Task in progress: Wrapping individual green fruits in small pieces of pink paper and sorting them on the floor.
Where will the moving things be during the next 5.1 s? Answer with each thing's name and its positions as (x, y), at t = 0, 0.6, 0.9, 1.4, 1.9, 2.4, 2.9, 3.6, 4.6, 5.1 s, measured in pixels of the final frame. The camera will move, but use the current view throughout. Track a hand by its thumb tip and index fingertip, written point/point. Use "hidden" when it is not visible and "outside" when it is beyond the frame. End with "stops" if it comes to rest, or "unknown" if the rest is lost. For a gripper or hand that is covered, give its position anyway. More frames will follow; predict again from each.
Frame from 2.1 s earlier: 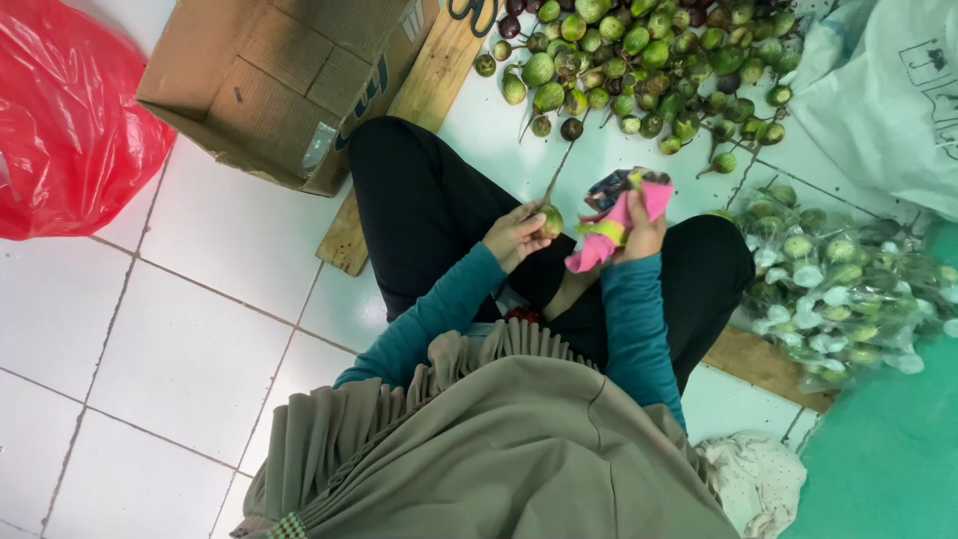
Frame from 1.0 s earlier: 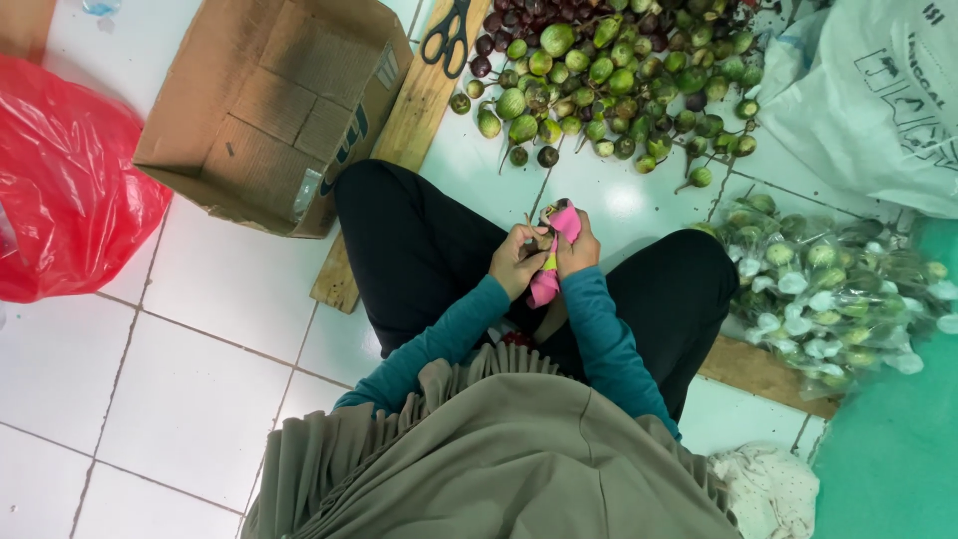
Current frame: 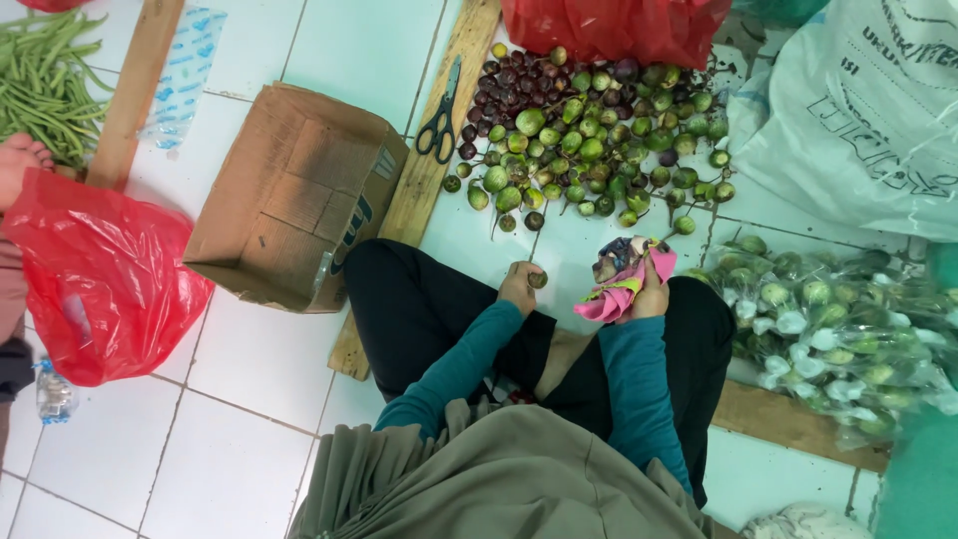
pink cloth with yellow trim: (624, 281) (620, 279) (615, 279) (616, 278) (588, 279) (550, 292) (545, 297) (535, 288) (571, 287) (560, 300)
green oval eggplant: (477, 196) (477, 199) (477, 203) (471, 209) (524, 250) (534, 283) (535, 294) hidden (560, 287) (549, 295)
left hand: (531, 286)/(539, 273) (475, 182)/(457, 190) (481, 210)/(477, 199) (482, 211)/(469, 208) (521, 245)/(518, 237) (547, 275)/(532, 274) (539, 270)/(533, 278) (538, 279)/(542, 285) (547, 296)/(548, 286) (541, 294)/(548, 281)
right hand: (645, 251)/(641, 255) (640, 251)/(636, 254) (638, 249)/(632, 254) (634, 252)/(632, 258) (584, 261)/(603, 255) (554, 262)/(558, 258) (539, 277)/(546, 265) (529, 283)/(537, 267) (579, 261)/(582, 255) (549, 275)/(557, 270)

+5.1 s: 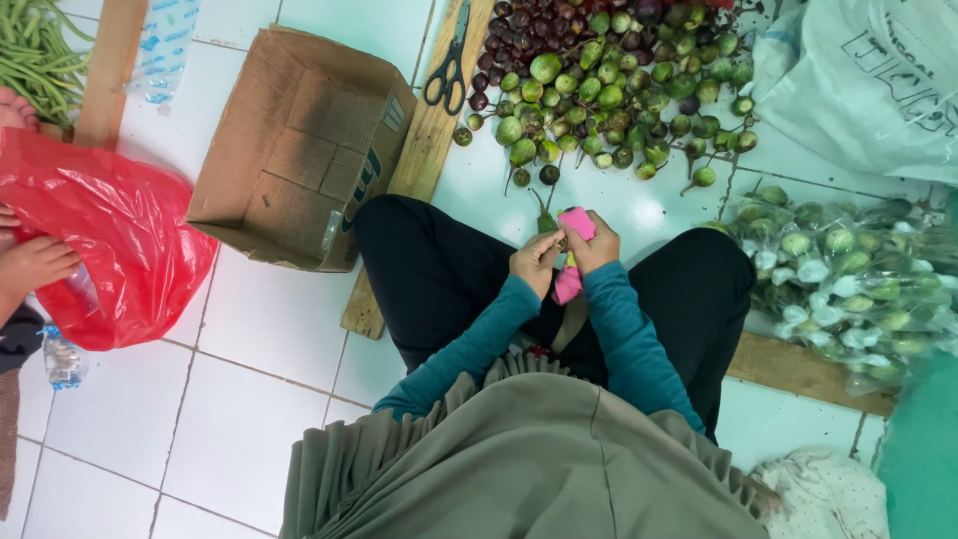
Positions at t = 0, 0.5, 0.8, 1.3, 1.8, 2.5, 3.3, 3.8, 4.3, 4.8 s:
pink cloth with yellow trim: (573, 250) (581, 244) (579, 256) (568, 253) (579, 250) (610, 235) (621, 232) (627, 226) (618, 228) (617, 228)
green oval eggplant: (563, 244) (561, 235) (551, 236) (552, 255) (556, 252) (547, 244) (520, 215) (517, 230) stops
dark purple round eggplant: (549, 174) (549, 174) (549, 174) (549, 174) (549, 174) (549, 174) (549, 174) (549, 174) (549, 174) (554, 194)
small olive-brown eggplant: (521, 177) (521, 177) (521, 177) (521, 177) (521, 177) (521, 177) (521, 177) (518, 177) (556, 142) hidden
left hand: (555, 243)/(563, 229) (574, 238)/(565, 217) (541, 226)/(542, 215) (557, 241)/(538, 223) (553, 233)/(556, 223) (555, 257)/(544, 223) (516, 202)/(515, 179) (515, 208)/(524, 180) (542, 145)/(556, 109) (544, 217)/(563, 195)
right hand: (562, 224)/(570, 219) (583, 210)/(586, 210) (578, 222)/(581, 212) (557, 228)/(596, 175) (553, 231)/(576, 192) (608, 202)/(624, 197) (629, 198)/(642, 194) (625, 193)/(645, 187) (616, 197)/(632, 190) (613, 197)/(632, 190)

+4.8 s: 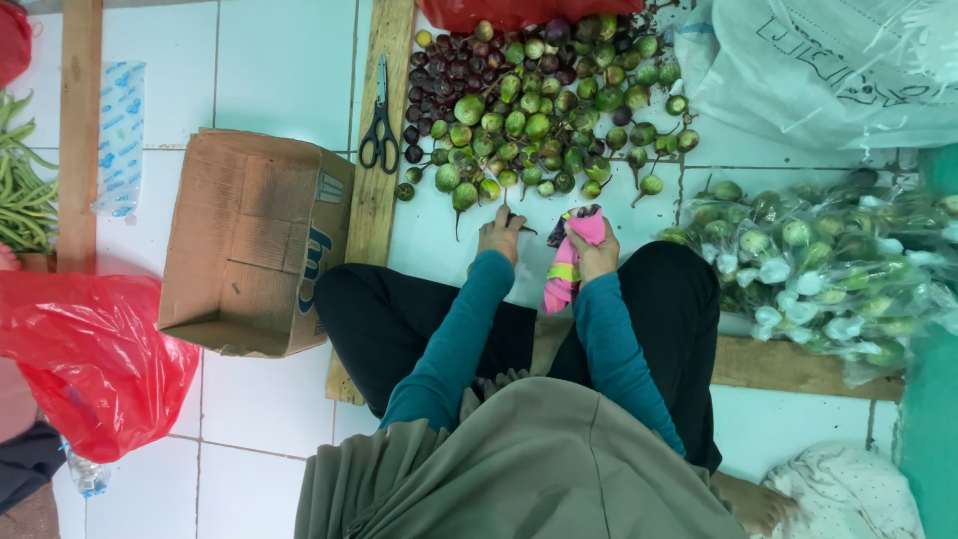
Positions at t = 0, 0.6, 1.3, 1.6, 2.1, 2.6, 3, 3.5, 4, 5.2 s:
pink cloth with yellow trim: (572, 253) (569, 258) (563, 260) (553, 253) (544, 251) (541, 244) (545, 243) (542, 258) (539, 280) (513, 286)
dark purple round eggplant: (513, 222) (480, 163) (485, 173) stops
left hand: (508, 246)/(523, 221) (484, 186)/(468, 147) (498, 216)/(501, 193) (470, 218)/(471, 200) (447, 225)/(439, 205) (446, 225)/(444, 205) (451, 226)/(450, 208) (456, 219)/(457, 202) (507, 189)/(534, 165) (513, 288)/(497, 255)
right hand: (561, 224)/(579, 212) (558, 229)/(574, 216) (552, 232)/(568, 221) (582, 209)/(572, 204) (582, 207)/(565, 198) (583, 210)/(553, 203) (586, 208)/(555, 204) (544, 198)/(549, 229) (525, 244)/(538, 237) (506, 267)/(507, 245)

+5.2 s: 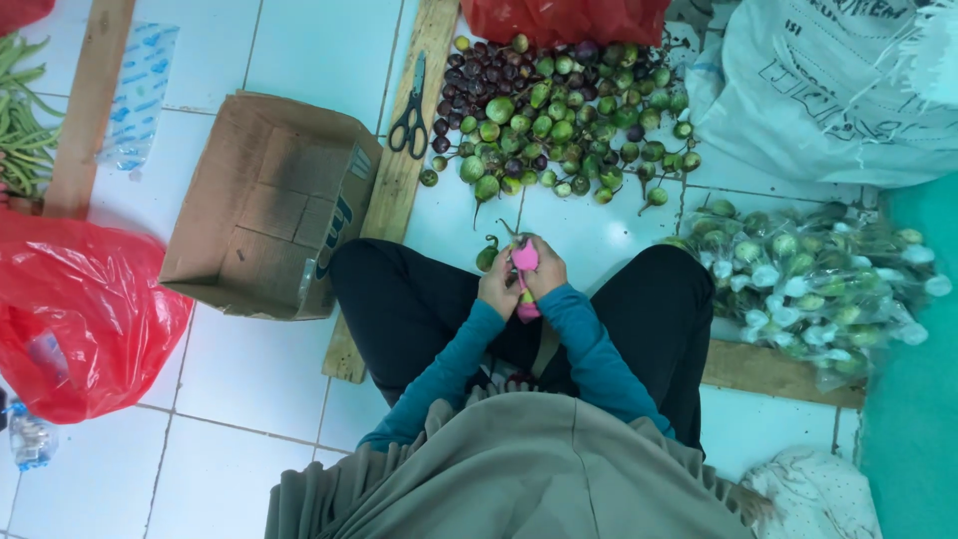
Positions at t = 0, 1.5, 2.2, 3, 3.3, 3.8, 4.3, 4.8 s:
pink cloth with yellow trim: (525, 275) (536, 286) (543, 279) (562, 273) (517, 291) (582, 256) (533, 284) (545, 276)
left hand: (525, 277)/(513, 245) (520, 279)/(518, 239) (517, 267)/(508, 240) (495, 254)/(500, 255) (507, 255)/(511, 258) (504, 256)/(510, 251) (527, 274)/(514, 247) (523, 270)/(504, 242)
right hand: (520, 256)/(524, 236) (521, 258)/(531, 248) (534, 243)/(540, 242) (566, 241)/(576, 230) (512, 271)/(506, 255) (623, 226)/(600, 224) (522, 259)/(533, 233) (525, 246)/(541, 231)

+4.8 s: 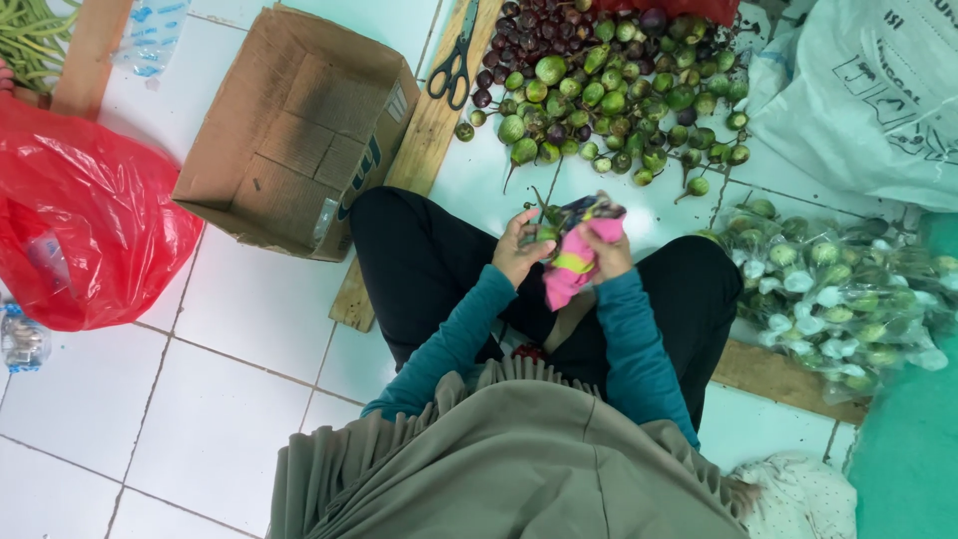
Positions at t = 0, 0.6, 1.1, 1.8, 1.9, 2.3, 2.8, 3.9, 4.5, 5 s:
pink cloth with yellow trim: (581, 250) (604, 241) (573, 251) (566, 255) (580, 250) (554, 264) (576, 255) (559, 265) (589, 248) (565, 262)
pale green round eggplant: (545, 235) (536, 235) (555, 243) (550, 249) (552, 246) (540, 248) (566, 240) hidden (559, 243) (551, 249)
left hand: (553, 241)/(536, 211) (543, 242)/(524, 205) (566, 258)/(556, 207) (561, 262)/(552, 204) (556, 257)/(545, 202) (549, 259)/(543, 205) (559, 253)/(556, 245) (552, 258)/(551, 271) (547, 248)/(536, 258) (540, 238)/(541, 254)
right hand: (566, 216)/(583, 203) (611, 205)/(623, 203) (561, 215)/(573, 206) (558, 222)/(568, 212) (572, 212)/(581, 208) (540, 237)/(548, 224) (574, 214)/(584, 209) (540, 248)/(546, 227) (596, 215)/(601, 212) (555, 228)/(564, 222)

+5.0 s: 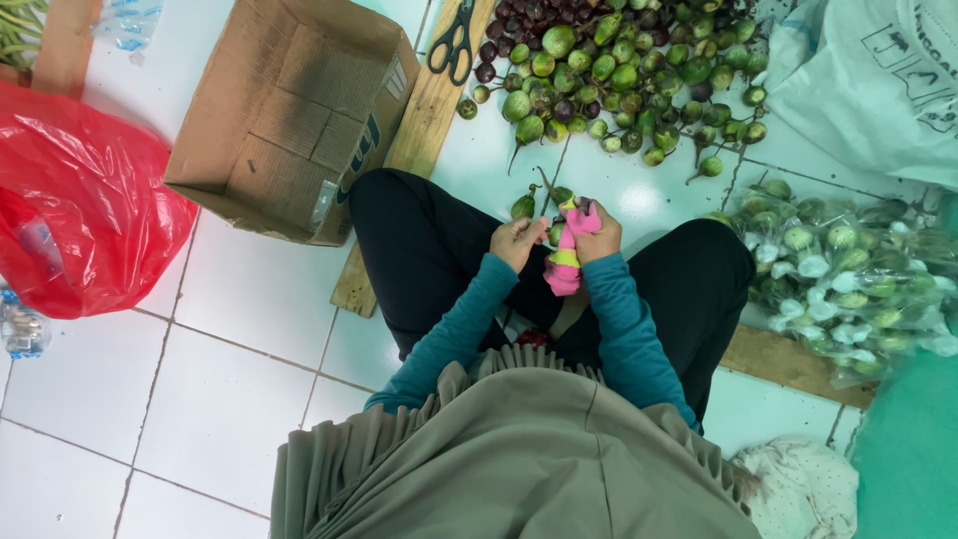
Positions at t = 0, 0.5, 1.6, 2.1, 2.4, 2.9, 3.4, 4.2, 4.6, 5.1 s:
pink cloth with yellow trim: (570, 246) (556, 254) (580, 235) (589, 232) (577, 243) (597, 237) (609, 230) (584, 236) (562, 250) (553, 242)
pale green round eggplant: (557, 232) (540, 227) (550, 217) (561, 223) (554, 228) (559, 223) (555, 231) (543, 223) (550, 226) (537, 231)
left hand: (545, 221)/(546, 236) (538, 212)/(530, 220) (558, 229)/(553, 199) (568, 236)/(566, 206) (563, 237)/(559, 206) (566, 236)/(557, 207) (567, 243)/(555, 214) (556, 233)/(541, 208) (561, 234)/(546, 210) (556, 238)/(541, 217)
right hand: (561, 210)/(570, 204) (540, 234)/(549, 218) (572, 200)/(588, 191) (588, 206)/(602, 200) (557, 217)/(577, 200) (581, 210)/(602, 199) (605, 196)/(623, 191) (598, 191)/(598, 177) (561, 214)/(571, 205) (540, 236)/(551, 193)

